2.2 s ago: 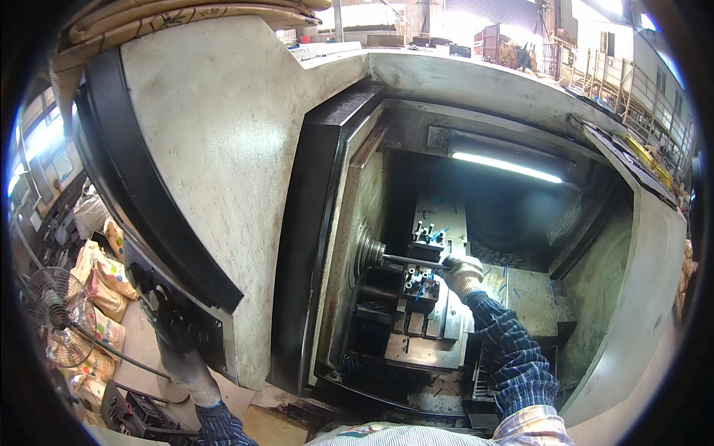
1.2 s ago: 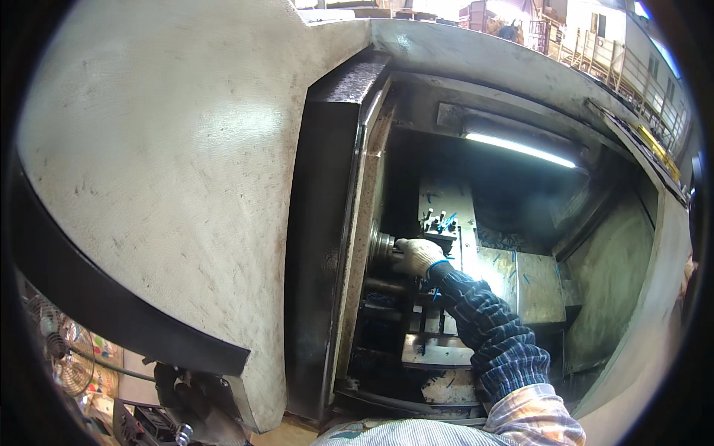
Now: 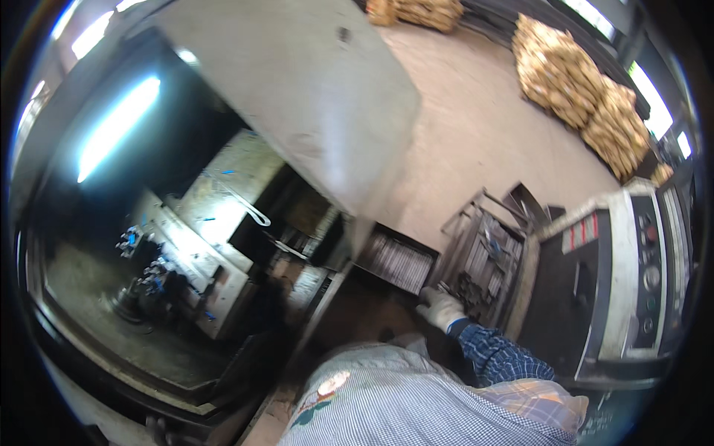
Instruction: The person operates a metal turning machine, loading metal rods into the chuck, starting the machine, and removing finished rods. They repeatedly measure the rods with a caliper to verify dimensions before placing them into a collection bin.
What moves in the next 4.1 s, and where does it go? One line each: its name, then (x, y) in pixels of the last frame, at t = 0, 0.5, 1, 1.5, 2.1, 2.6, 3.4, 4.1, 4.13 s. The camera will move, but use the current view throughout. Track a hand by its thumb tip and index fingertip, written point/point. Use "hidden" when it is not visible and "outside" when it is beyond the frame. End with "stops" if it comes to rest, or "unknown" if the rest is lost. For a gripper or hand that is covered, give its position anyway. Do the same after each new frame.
machined steel shaft: hidden (258, 360) (334, 348) (284, 354) (248, 394) (242, 408) (265, 401) (276, 391) (276, 391)
vernier caliper: hidden (501, 294) (520, 259) (545, 199) (239, 308) (257, 348) (267, 361) (276, 357) (276, 358)
left hand: (172, 432)/(141, 427) (292, 339)/(281, 316) (349, 327)/(336, 304) (293, 351)/(286, 325) (240, 391)/(245, 344) (217, 407)/(230, 352) (217, 398)/(239, 351) (229, 385)/(253, 348) (229, 385)/(253, 349)
right hand: (417, 310)/(426, 295) (475, 335)/(487, 330) (504, 307)/(502, 310) (518, 226)/(521, 214) (363, 325)/(330, 275) (360, 345)/(322, 301) (379, 359)/(342, 314) stops

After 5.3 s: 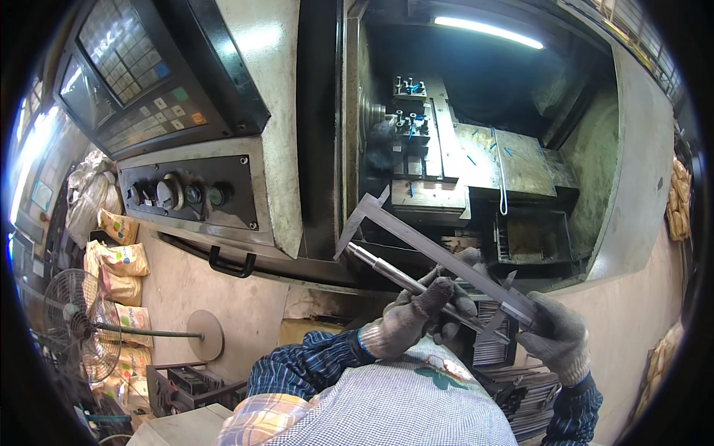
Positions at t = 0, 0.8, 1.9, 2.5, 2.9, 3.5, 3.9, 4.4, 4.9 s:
machined steel shaft: (422, 291) (395, 291) (397, 291) (392, 290) (392, 291) (394, 295) (386, 297) stops
vernier caliper: (448, 261) (421, 264) (437, 267) (431, 268) (433, 269) (424, 276) (415, 276) stops
left hand: (442, 279)/(461, 260) (376, 263)/(406, 244) (367, 255)/(400, 239) (362, 256)/(397, 239) (359, 256)/(398, 241) (376, 265)/(413, 251) (372, 271)/(407, 256) (365, 271)/(399, 257) (354, 265)/(390, 254)
right hand: (517, 339)/(535, 300) (517, 312)/(522, 270) (524, 320)/(529, 278) (517, 322)/(522, 279) (518, 325)/(522, 282) (521, 336)/(529, 297) (517, 335)/(523, 298) (510, 334)/(514, 298) (504, 330)/(508, 292)

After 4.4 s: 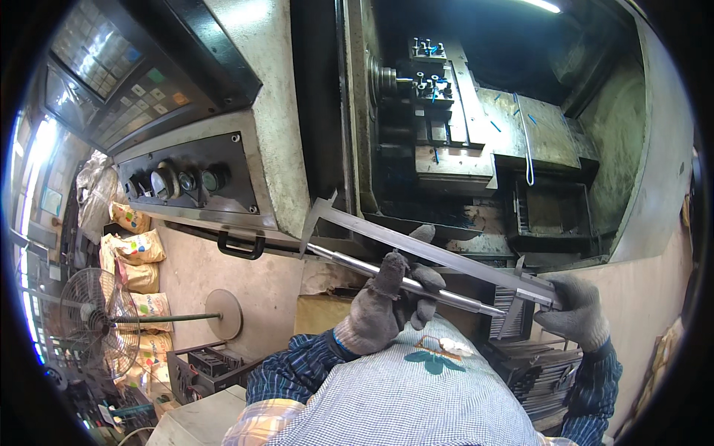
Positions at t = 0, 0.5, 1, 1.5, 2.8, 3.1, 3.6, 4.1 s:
machined steel shaft: (404, 283) (410, 283) (411, 283) (409, 287) (415, 288) stops
left hand: (388, 255)/(424, 234) (375, 249)/(414, 231) (378, 244)/(414, 228) (375, 246)/(409, 230) (375, 248)/(419, 234) (377, 249)/(418, 236) (381, 254)/(419, 244) (392, 252)/(433, 242)

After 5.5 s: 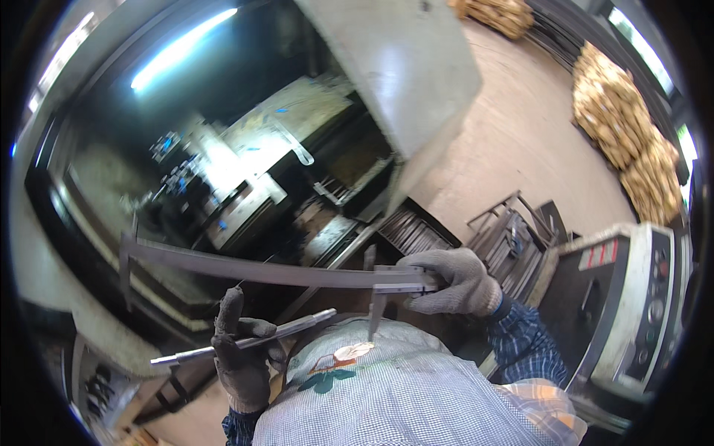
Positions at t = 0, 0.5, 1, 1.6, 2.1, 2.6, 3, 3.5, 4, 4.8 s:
machined steel shaft: (245, 341) (420, 275) (462, 269) hidden hidden hidden hidden hidden hidden hidden
vernier caliper: (284, 274) (527, 283) (511, 297) (504, 298) hidden hidden hidden hidden hidden hidden
steel rod: hidden hidden hidden (563, 439) (563, 439) (558, 444) (552, 441) hidden (631, 373) (634, 319)
left hand: (209, 340)/(235, 294) (437, 277)/(438, 260) (477, 267)/(478, 264) (453, 235)/(456, 239) (525, 443)/(526, 444) (557, 443)/(564, 439) outside/(545, 442) unknown
right hand: (411, 306)/(404, 262) (508, 320)/(506, 321) (485, 324)/(485, 331) outside outside outside outside outside outside outside

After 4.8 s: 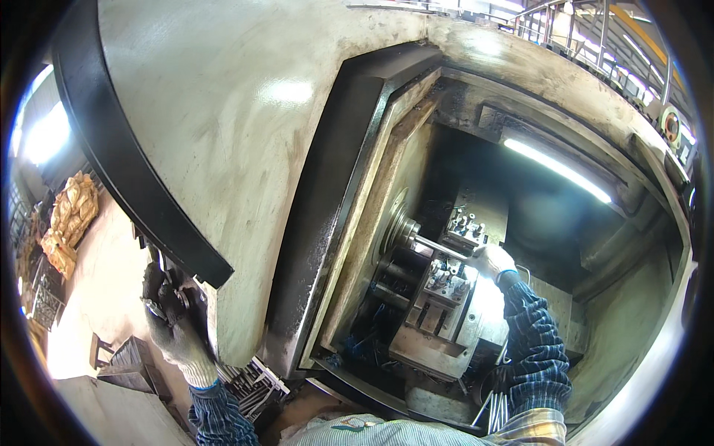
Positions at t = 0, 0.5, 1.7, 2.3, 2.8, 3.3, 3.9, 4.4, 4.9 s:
dark steel rod: (443, 249) (416, 240) hidden hidden hidden hidden hidden hidden hidden
steel rod: (160, 307) (165, 288) (192, 443) hidden outside outside outside hidden hidden
left hand: (159, 289)/(153, 266) (177, 284)/(165, 265) (207, 445)/(184, 424) unknown
right hand: (465, 261)/(473, 261) (412, 265)/(415, 233) (330, 340)/(350, 314) outside outside outside outside unknown

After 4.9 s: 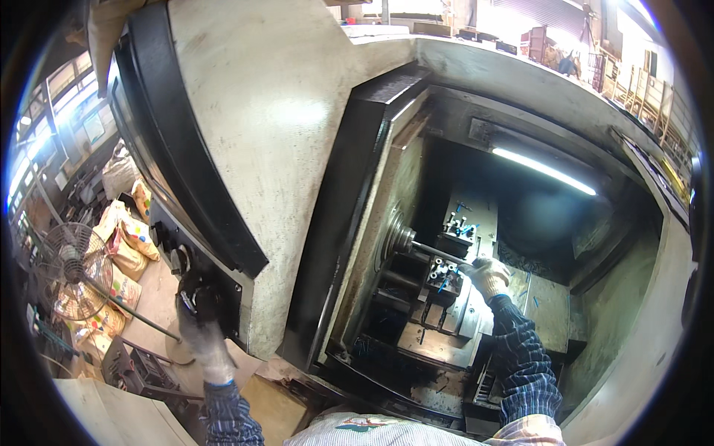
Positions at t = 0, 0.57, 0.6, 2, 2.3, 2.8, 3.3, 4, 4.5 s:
steel rod: (190, 303) (211, 315) (212, 314) (206, 347) (187, 332) (420, 415) outside outside outside
steel rod: (442, 254) (441, 249) (445, 250) (417, 247) (429, 247) stops
left hand: (195, 293)/(186, 277) (209, 302)/(196, 285) (210, 301)/(198, 284) (217, 324)/(214, 299) (207, 318)/(206, 294) (440, 396)/(458, 382) (524, 440)/(522, 430) outside outside/(509, 444)
right hand: (462, 266)/(475, 269) (462, 261)/(464, 259) (469, 263)/(471, 261) (409, 255)/(429, 226) (427, 337)/(446, 310) outside outside outside outside

